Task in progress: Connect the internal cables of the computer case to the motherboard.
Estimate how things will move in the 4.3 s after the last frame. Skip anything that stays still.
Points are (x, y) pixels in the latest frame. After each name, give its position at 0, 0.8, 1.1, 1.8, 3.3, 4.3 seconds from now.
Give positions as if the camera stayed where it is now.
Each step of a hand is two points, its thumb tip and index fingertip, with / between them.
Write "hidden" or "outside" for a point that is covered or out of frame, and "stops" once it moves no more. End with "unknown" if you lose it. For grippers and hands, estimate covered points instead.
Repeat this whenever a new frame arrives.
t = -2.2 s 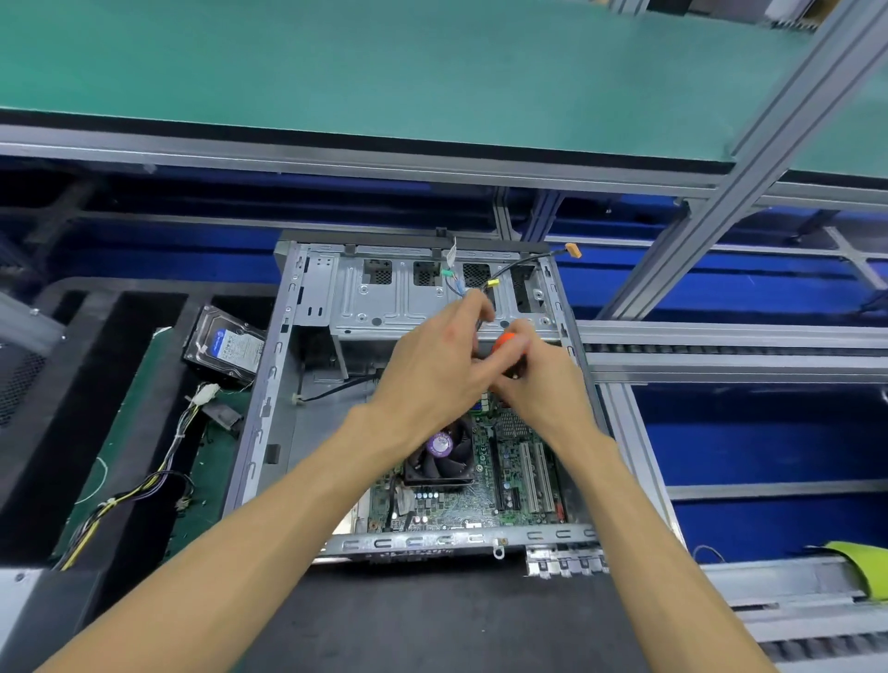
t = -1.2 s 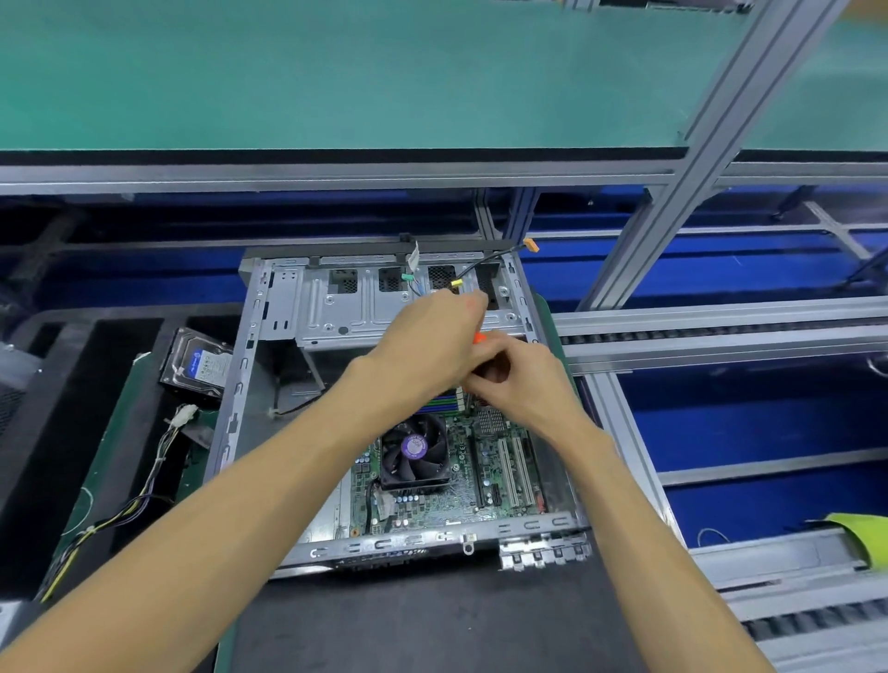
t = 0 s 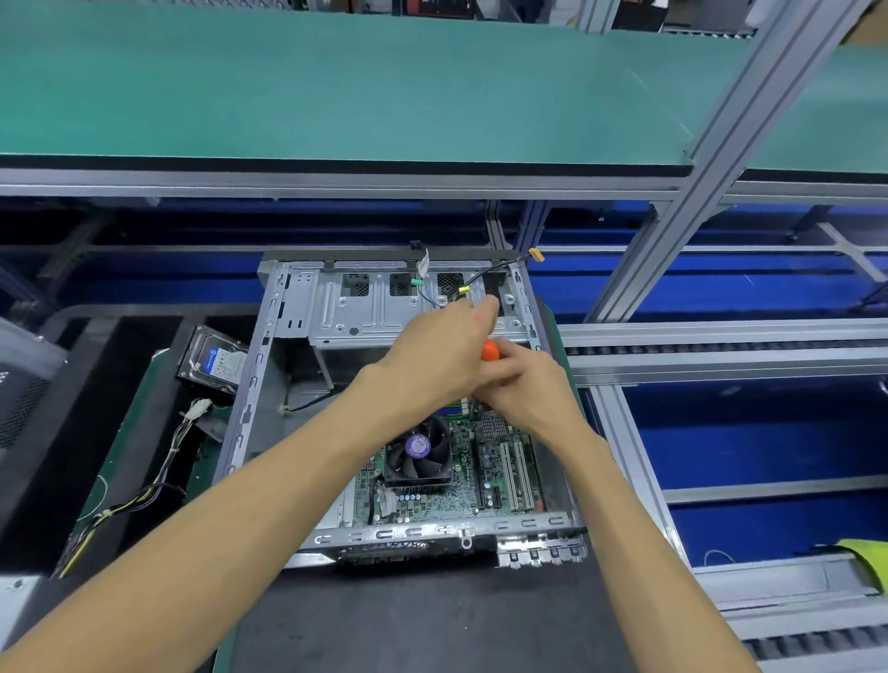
orange and black screwdriver: (490, 352) (488, 351) (489, 354) (490, 356) (312, 323) (78, 448)
left hand: (512, 359)/(481, 333) (498, 348)/(478, 337) (507, 358)/(478, 338) (509, 360)/(486, 337) (215, 368)/(233, 384) (138, 644)/(158, 628)
right hand: (471, 379)/(483, 373) (461, 383)/(476, 371) (466, 384)/(481, 380) (468, 384)/(484, 377) (327, 387)/(331, 354) (89, 486)/(69, 487)

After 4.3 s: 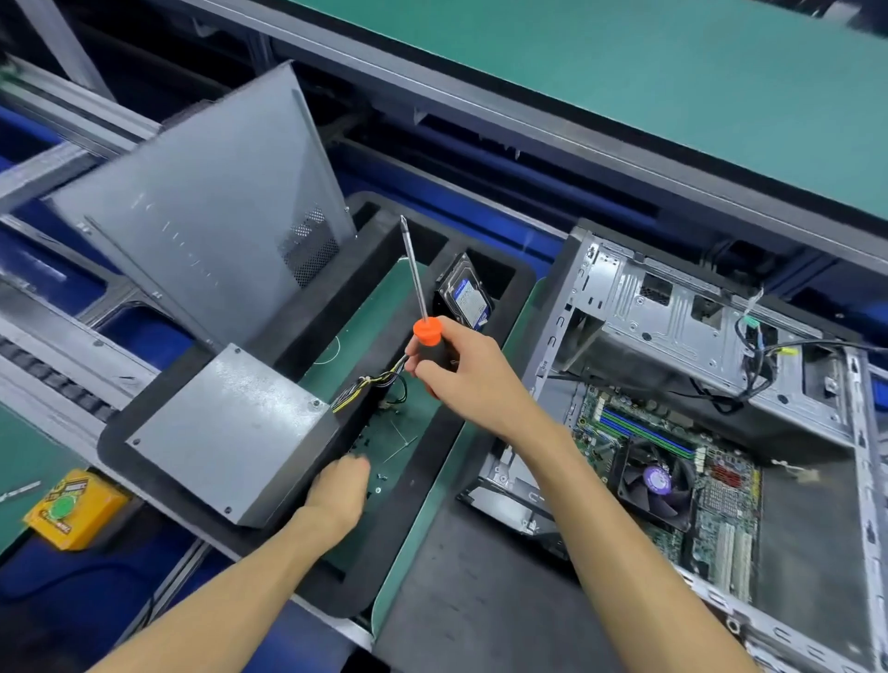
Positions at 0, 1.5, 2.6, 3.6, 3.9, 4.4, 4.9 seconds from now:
orange and black screwdriver: (427, 330) (642, 357) (751, 462) (762, 448) (755, 447) (758, 456) (766, 425)
small screw: hidden (539, 307) (696, 341) (717, 320) (735, 313) (750, 329) (715, 294)
left hand: (338, 487)/(351, 484) (530, 321)/(538, 311) (698, 329)/(694, 342) (725, 308)/(716, 328) (732, 304)/(748, 320) (746, 317)/(760, 336) (718, 291)/(716, 306)
right hand: (423, 365)/(409, 358) (640, 386)/(627, 369) (754, 476)/(740, 469) (768, 479)/(749, 451) (758, 479)/(742, 450) (758, 491)/(753, 450) (781, 481)/(804, 466)

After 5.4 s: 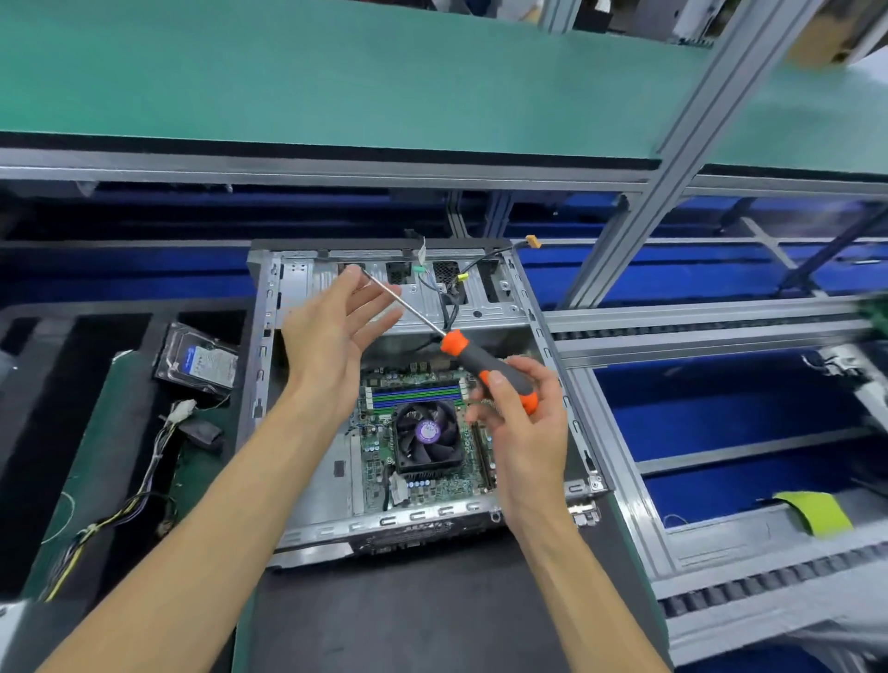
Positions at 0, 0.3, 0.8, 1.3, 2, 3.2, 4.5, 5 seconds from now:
orange and black screwdriver: (455, 344) (534, 320) (551, 334) (541, 331) (544, 322) (550, 335) (538, 389) (527, 392)
small screw: (361, 269) (419, 300) (477, 410) hidden hidden hidden (508, 435) (495, 434)
left hand: (357, 272)/(374, 283) (397, 320)/(412, 325) (475, 420)/(477, 410) (481, 445)/(469, 400) (463, 478)/(462, 389) (515, 383)/(512, 380) (474, 401)/(485, 407) (456, 398)/(462, 382)
right hand: (491, 376)/(504, 360) (581, 327)/(606, 308) (559, 326)/(569, 287) (542, 325)/(546, 290) (543, 321)/(541, 289) (546, 337)/(544, 307) (544, 382)/(537, 352) (531, 388)/(527, 359)

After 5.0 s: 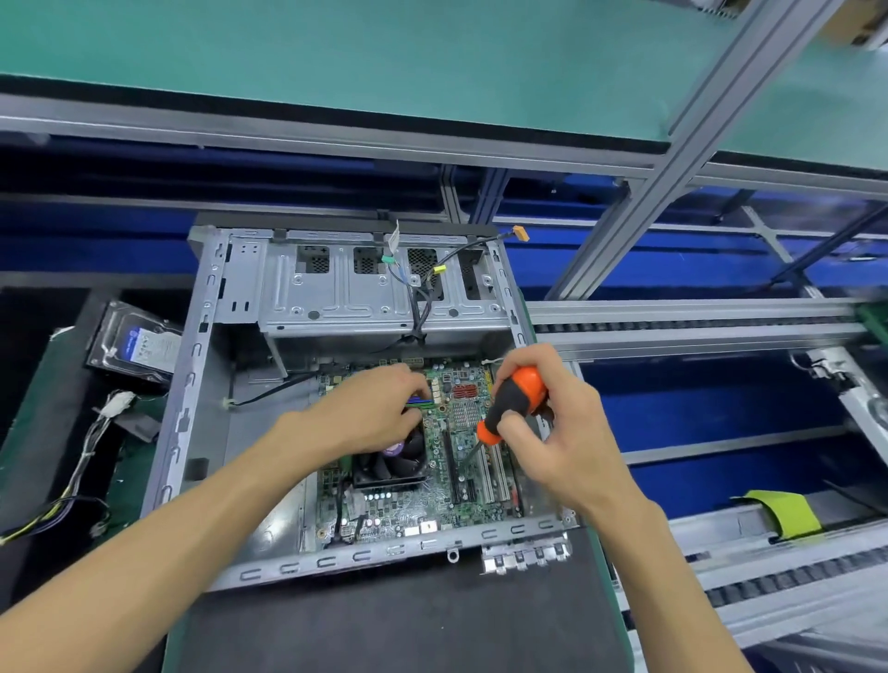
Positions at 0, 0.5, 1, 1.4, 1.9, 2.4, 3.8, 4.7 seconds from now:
orange and black screwdriver: (497, 419) (488, 383) (467, 356) (435, 343) (434, 346) (440, 328) (421, 328) (386, 315)
open computer case with motherboard: (361, 389) (361, 389) (361, 389) (387, 403) (381, 405) (393, 402) (399, 419) (394, 436)
small screw: (457, 468) (436, 437) (372, 434) (347, 433) (346, 435) (347, 403) (322, 415) (284, 409)
left hand: (424, 407)/(432, 386) (349, 394)/(352, 387) (265, 391)/(261, 370) (231, 404)/(155, 363) (168, 410)/(182, 386) (225, 321)/(228, 313) (284, 478)/(242, 509) (197, 435)/(141, 391)
right hand: (502, 414)/(499, 381) (515, 358)/(514, 320) (517, 311)/(514, 287) (481, 296)/(475, 279) (477, 299)/(473, 282) (484, 289)/(481, 271) (468, 285)/(465, 264) (432, 269)/(428, 246)

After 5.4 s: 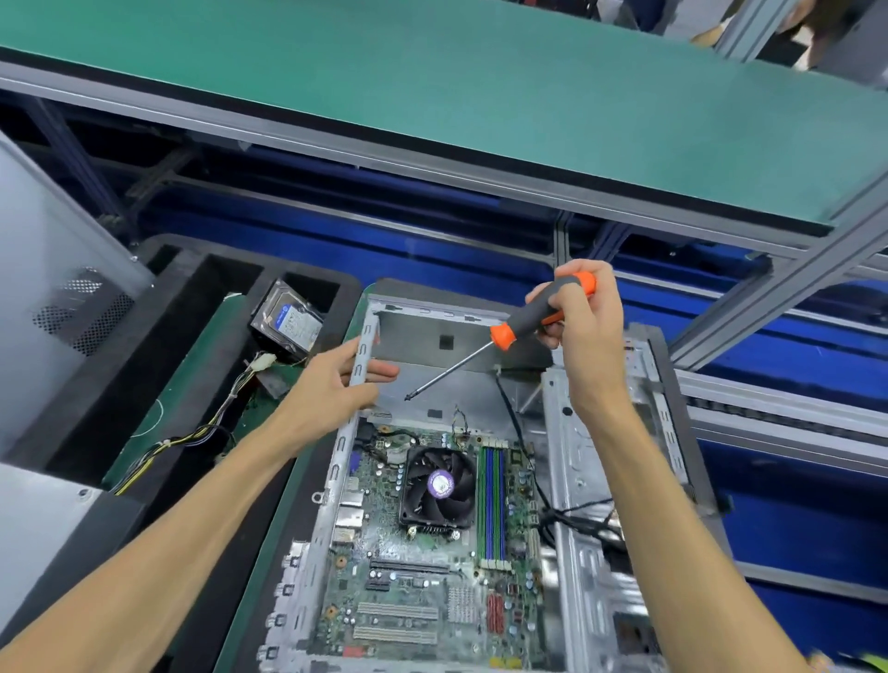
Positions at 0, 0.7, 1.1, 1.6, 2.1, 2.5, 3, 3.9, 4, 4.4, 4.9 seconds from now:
orange and black screwdriver: (505, 334) (425, 369) (417, 375) (410, 377) (394, 356) (402, 359) (408, 366) stops
open computer case with motherboard: (506, 479) (509, 489) (507, 489) (505, 487) (514, 496) stops
small screw: (407, 398) (389, 417) (383, 428) (383, 428) hidden hidden hidden hidden hidden hidden hidden
left hand: (369, 396)/(383, 343) (376, 347)/(375, 316) (371, 350)/(373, 316) (372, 348)/(375, 315) (424, 356)/(399, 347) (430, 365)/(412, 340) (417, 374)/(412, 358) (407, 384)/(422, 381) (440, 378)/(412, 347) (444, 369)/(403, 338) (414, 373)/(417, 366)
right hand: (557, 297)/(557, 277) (434, 355)/(441, 327) (419, 369)/(424, 342) (407, 376)/(409, 348) (378, 384)/(390, 354) (385, 387)/(385, 369) (386, 397)/(395, 383) (385, 395)/(397, 386) (392, 394)/(395, 387) (390, 394)/(394, 387) (384, 399)/(391, 392)

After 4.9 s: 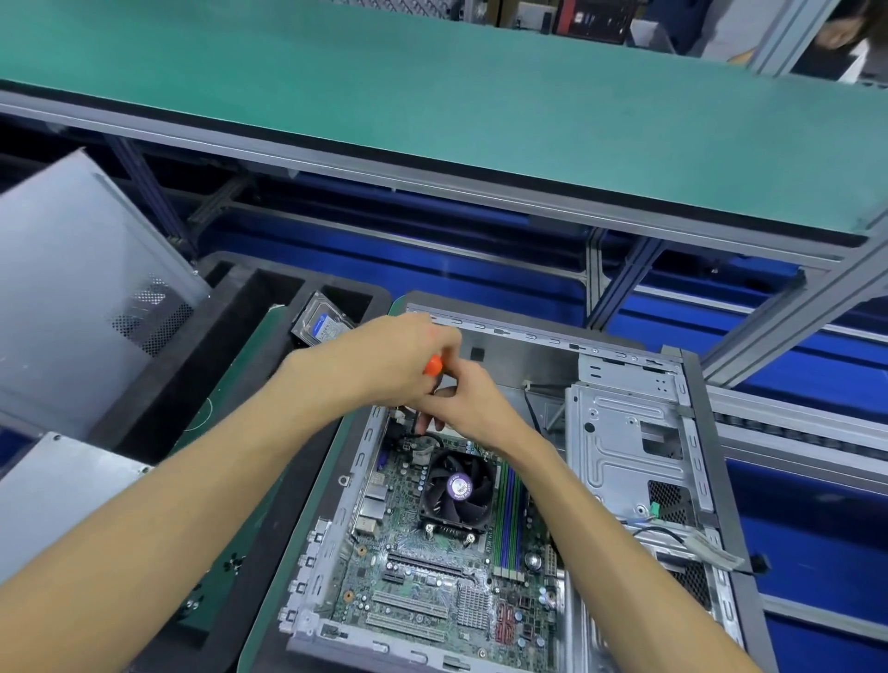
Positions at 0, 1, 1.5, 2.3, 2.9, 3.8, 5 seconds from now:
orange and black screwdriver: (433, 368) (436, 365) (444, 319) (180, 436) (210, 431) (374, 418) (451, 445)
small screw: hidden hidden hidden hidden hidden (310, 380) (354, 358)
left hand: (432, 372)/(435, 366) (460, 372)/(436, 354) (314, 357)/(318, 375) (217, 560)/(228, 540) (216, 550)/(231, 548) (299, 391)/(310, 381) (357, 355)/(364, 361)
right hand: (404, 396)/(412, 390) (407, 388)/(418, 390) (433, 344)/(434, 350) (162, 485)/(153, 448) (194, 477)/(184, 445) (390, 464)/(349, 447) (472, 489)/(486, 455)

